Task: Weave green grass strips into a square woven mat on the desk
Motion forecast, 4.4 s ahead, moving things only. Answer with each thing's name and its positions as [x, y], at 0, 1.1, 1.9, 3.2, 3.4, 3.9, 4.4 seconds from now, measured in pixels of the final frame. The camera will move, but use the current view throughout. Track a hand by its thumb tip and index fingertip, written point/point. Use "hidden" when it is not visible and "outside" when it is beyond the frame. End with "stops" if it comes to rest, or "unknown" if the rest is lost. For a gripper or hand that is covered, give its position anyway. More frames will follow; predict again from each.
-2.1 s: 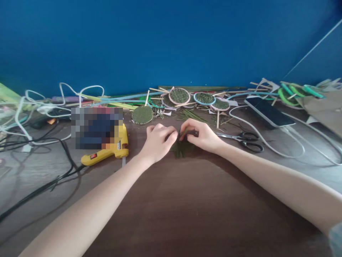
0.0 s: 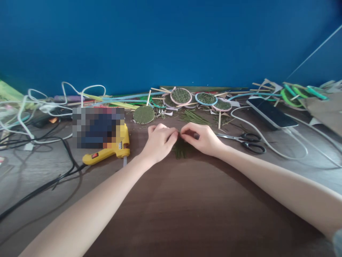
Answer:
left hand: [176, 132]/[176, 141] [171, 136]/[175, 135] [178, 140]/[177, 139] stops
right hand: [183, 136]/[182, 137] [187, 135]/[182, 128] [187, 133]/[182, 133] [186, 136]/[179, 129] [187, 136]/[179, 129] [185, 135]/[182, 124] [182, 138]/[188, 138]

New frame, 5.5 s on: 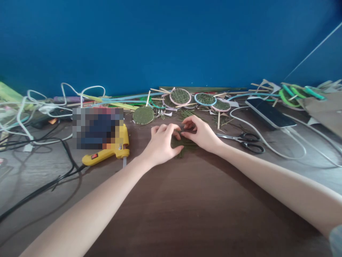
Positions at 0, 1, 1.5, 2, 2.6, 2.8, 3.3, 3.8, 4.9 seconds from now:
left hand: [181, 147]/[180, 133] [175, 145]/[181, 147] [171, 137]/[173, 134] [174, 139]/[174, 137] [174, 140]/[175, 138] [174, 140]/[175, 138] [175, 141]/[175, 138] [168, 139]/[171, 135] [173, 141]/[173, 140]
right hand: [183, 134]/[183, 126] [196, 131]/[188, 131] [188, 134]/[185, 135] [181, 140]/[185, 136] [180, 140]/[185, 137] [181, 139]/[184, 135] [181, 140]/[182, 137] [181, 140]/[178, 137] [180, 140]/[178, 138]

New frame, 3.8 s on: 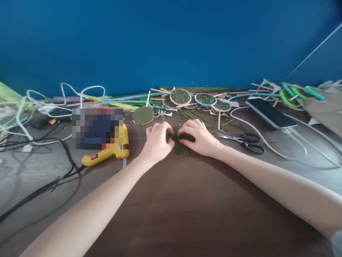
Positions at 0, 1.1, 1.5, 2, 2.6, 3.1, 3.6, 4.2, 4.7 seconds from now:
thin green grass strip: hidden hidden hidden hidden hidden hidden [194, 112] [191, 106] [185, 106]
left hand: [168, 139]/[171, 136] [174, 142]/[173, 140] [174, 142]/[173, 137] [174, 143]/[172, 138] [175, 144]/[179, 142] [182, 151]/[179, 145] [172, 132]/[174, 135] [170, 130]/[172, 135] [164, 127]/[169, 125]
right hand: [181, 140]/[179, 137] [180, 140]/[178, 139] [181, 140]/[177, 138] [180, 140]/[177, 138] [206, 120]/[198, 116] [199, 124]/[194, 118] [200, 114]/[198, 114] [205, 111]/[199, 107] [202, 106]/[196, 105]

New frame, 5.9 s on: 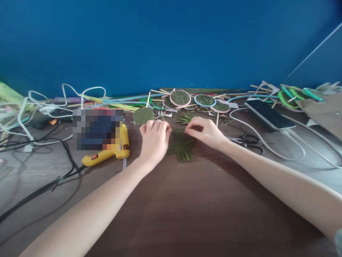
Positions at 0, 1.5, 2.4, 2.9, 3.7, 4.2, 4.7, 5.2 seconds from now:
left hand: [169, 130]/[169, 131] [178, 143]/[172, 132] [178, 143]/[172, 142] [168, 139]/[176, 145] [179, 141]/[176, 142] [175, 141]/[175, 145] stops
right hand: [187, 130]/[188, 134] [189, 129]/[189, 135] [186, 142]/[189, 145] [186, 142]/[192, 144] [180, 138]/[180, 141] [184, 133]/[178, 129] [182, 135]/[180, 134] [179, 132]/[180, 134]

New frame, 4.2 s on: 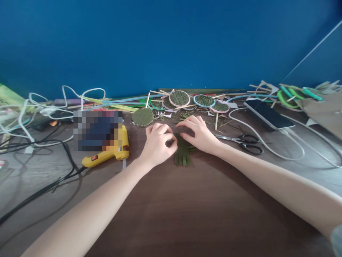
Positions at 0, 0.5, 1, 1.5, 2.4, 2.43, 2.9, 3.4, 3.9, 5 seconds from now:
right hand: [183, 134]/[177, 129] [181, 136]/[179, 135] [179, 133]/[179, 134] [177, 133]/[177, 135] [177, 133]/[178, 135] [178, 134]/[178, 135] [182, 136]/[179, 135] [180, 137]/[180, 134] [180, 142]/[182, 137] [178, 142]/[181, 139]

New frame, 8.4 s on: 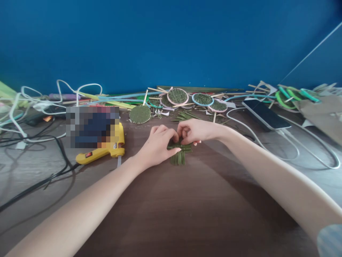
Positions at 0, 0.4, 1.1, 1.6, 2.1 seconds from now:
left hand: [178, 149]/[175, 143] [178, 149]/[175, 143] [178, 141]/[174, 141] [174, 142]/[175, 145] [174, 142]/[174, 145]
right hand: [183, 145]/[181, 138] [186, 140]/[182, 132] [176, 137]/[176, 129] [182, 140]/[180, 133] [182, 143]/[180, 135]

